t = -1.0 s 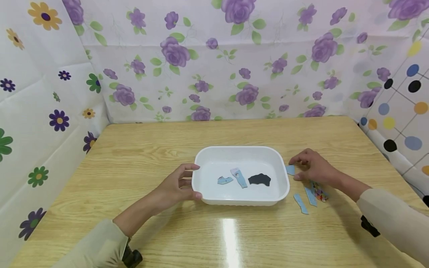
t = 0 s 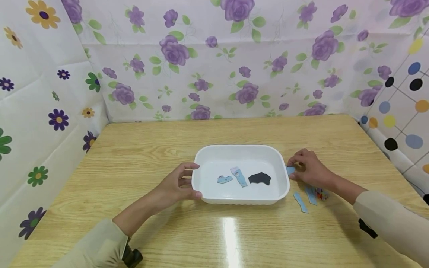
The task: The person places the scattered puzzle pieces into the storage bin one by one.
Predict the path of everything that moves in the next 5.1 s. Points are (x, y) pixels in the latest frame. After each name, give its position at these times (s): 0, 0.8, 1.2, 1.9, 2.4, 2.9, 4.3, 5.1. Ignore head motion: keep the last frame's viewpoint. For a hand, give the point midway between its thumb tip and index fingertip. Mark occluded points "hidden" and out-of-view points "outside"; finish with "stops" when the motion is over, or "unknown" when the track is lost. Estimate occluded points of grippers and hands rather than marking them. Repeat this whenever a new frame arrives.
light blue triangular puzzle piece: (291, 170) (293, 162) (296, 149) (289, 144) (275, 144) (264, 145) (236, 151) (215, 163)
right hand: (284, 171) (288, 164) (292, 151) (286, 145) (272, 144) (261, 144) (235, 151) (213, 162)

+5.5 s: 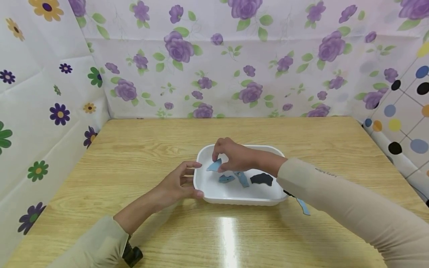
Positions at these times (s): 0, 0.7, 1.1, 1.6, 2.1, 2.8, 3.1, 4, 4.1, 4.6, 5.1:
right hand: (213, 166) (209, 161) (216, 160) (223, 160) (235, 156) (254, 152) (263, 151) (286, 151) (288, 152) (295, 160) (303, 167)

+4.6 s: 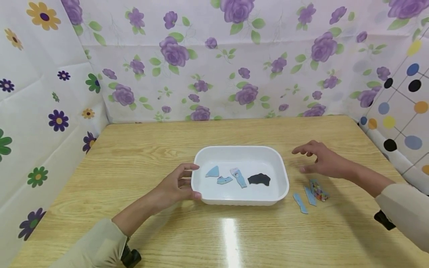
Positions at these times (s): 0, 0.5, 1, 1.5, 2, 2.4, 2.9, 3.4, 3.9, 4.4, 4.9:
multicolored puzzle piece: (318, 191) (318, 191) (318, 191) (318, 191) (318, 190) (316, 191) (315, 192) (314, 193) (316, 182) (318, 176) (316, 172)
right hand: (291, 159) (299, 166) (310, 177) (313, 187) (312, 187) (309, 188) (308, 189) (308, 190) (311, 181) (313, 175) (311, 169)

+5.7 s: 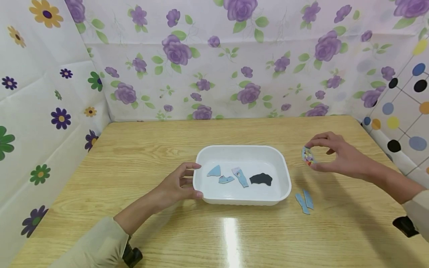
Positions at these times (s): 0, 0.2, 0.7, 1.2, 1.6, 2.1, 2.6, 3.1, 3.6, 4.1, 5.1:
multicolored puzzle piece: (308, 156) (304, 158) (288, 157) (271, 161) (259, 165) (243, 167) (235, 175) (225, 182) (217, 189) stops
right hand: (303, 156) (299, 156) (283, 155) (267, 160) (254, 164) (239, 166) (231, 174) (221, 180) (212, 183) (217, 175) (234, 170)

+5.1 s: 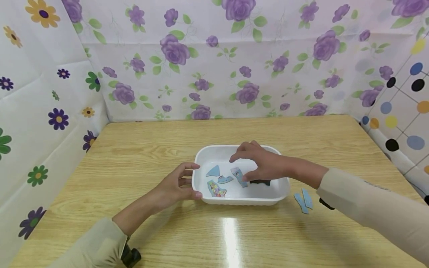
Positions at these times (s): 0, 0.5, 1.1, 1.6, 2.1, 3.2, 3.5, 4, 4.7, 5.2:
short light blue puzzle strip: (308, 199) (308, 199) (308, 199) (308, 199) (308, 199) (308, 199) (308, 199) (306, 198) (306, 196) (308, 184)
right hand: (233, 170) (243, 168) (253, 166) (267, 163) (283, 163) (301, 194) (301, 198) (298, 197) (298, 195) (300, 184)

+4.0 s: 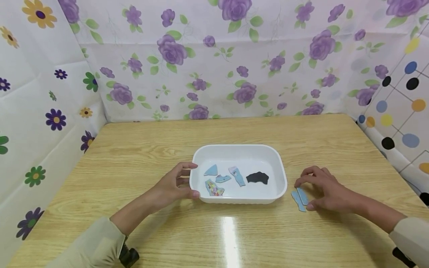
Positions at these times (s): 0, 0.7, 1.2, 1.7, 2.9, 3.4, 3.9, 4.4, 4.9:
short light blue puzzle strip: (302, 196) (303, 194) (304, 182) (308, 177) (276, 162) (260, 172) (242, 183) (239, 191) (239, 191)
right hand: (295, 195) (295, 193) (297, 182) (300, 175) (270, 163) (254, 172) (237, 181) (234, 183) (246, 178)

